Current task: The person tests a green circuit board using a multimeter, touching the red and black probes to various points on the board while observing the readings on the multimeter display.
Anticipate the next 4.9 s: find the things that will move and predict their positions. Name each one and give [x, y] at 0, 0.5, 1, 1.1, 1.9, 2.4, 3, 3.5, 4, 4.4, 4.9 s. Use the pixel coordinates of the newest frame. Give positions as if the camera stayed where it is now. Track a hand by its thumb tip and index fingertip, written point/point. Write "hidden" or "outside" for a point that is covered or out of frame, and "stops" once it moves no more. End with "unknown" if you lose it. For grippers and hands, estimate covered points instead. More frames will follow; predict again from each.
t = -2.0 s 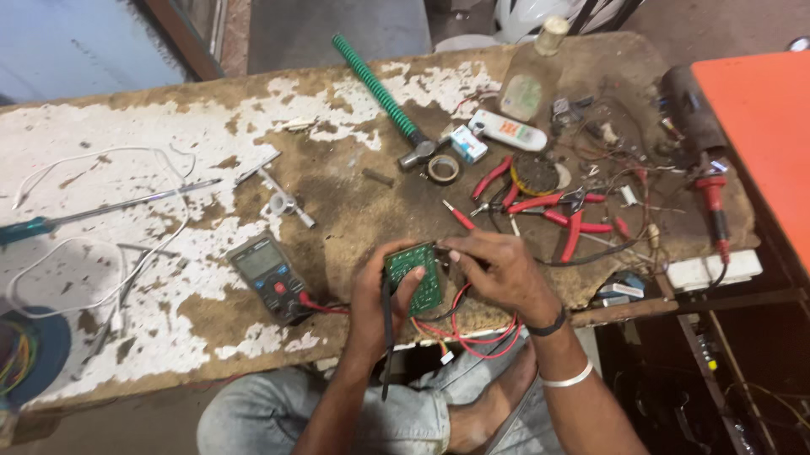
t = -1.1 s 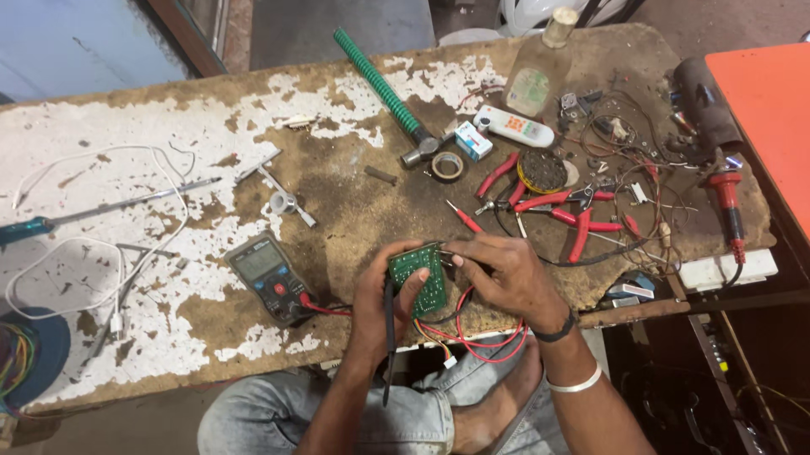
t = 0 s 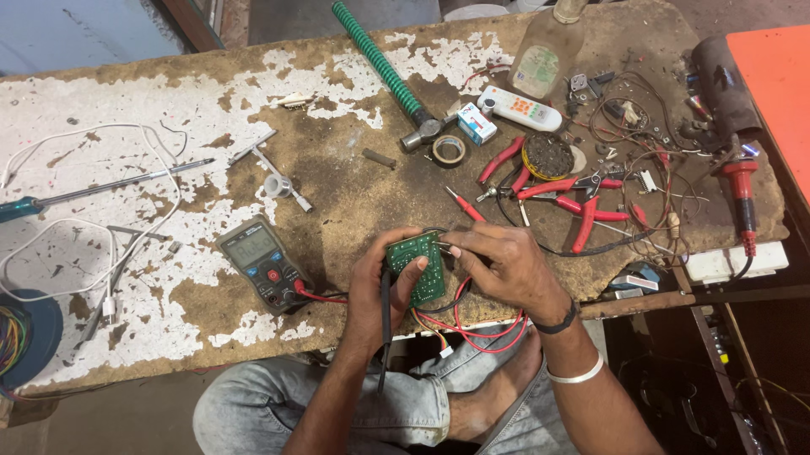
green circuit board: [418, 267] [415, 266] [416, 267] [418, 267] [416, 270] [415, 270] [422, 270] [420, 267] [421, 281] [416, 286] [420, 280]
black multimeter probe: [386, 305] [384, 305] [384, 305] [385, 305] [385, 308] [383, 307] [395, 310] [394, 305] [393, 318] [385, 329] [391, 320]
small red-handled metal tool: [448, 245] [448, 242] [449, 239] [449, 247] [447, 253] [448, 252] [459, 258] [453, 261] [454, 275] [445, 281] [451, 275]
left hand: [427, 260]/[416, 234] [425, 259]/[415, 233] [426, 260]/[415, 234] [426, 260]/[415, 233] [424, 261]/[415, 236] [423, 260]/[415, 235] [431, 262]/[422, 238] [431, 257]/[421, 234] [430, 271]/[420, 249] [422, 277]/[414, 256] [427, 269]/[419, 248]
right hand: [456, 250]/[448, 239] [457, 249]/[447, 234] [459, 246]/[449, 234] [456, 251]/[448, 237] [454, 259]/[447, 245] [454, 256]/[449, 244] [466, 262]/[459, 246] [459, 266]/[448, 253] [459, 279]/[447, 265] [455, 288]/[439, 269] [457, 280]/[444, 264]

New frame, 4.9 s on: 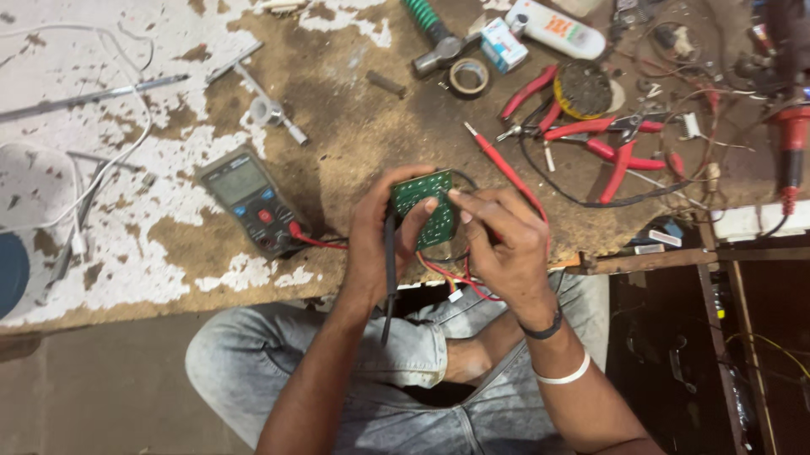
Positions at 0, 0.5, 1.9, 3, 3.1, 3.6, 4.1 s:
black multimeter probe: [390, 253] [392, 254] [379, 253] [374, 259] [371, 262] [376, 262] [385, 263]
small red-handled metal tool: [462, 206] [464, 207] [467, 206] [462, 209] [460, 213] [449, 221] [464, 211]
left hand: [436, 198]/[427, 170] [439, 203]/[429, 174] [435, 204]/[422, 175] [411, 196]/[413, 173] [405, 195]/[408, 173] [412, 195]/[406, 171] [418, 199]/[410, 176]
right hand: [469, 211]/[456, 192] [466, 212]/[456, 194] [470, 211]/[462, 195] [466, 212]/[459, 198] [462, 215]/[456, 201] [457, 227]/[441, 208] [479, 225]/[466, 206]

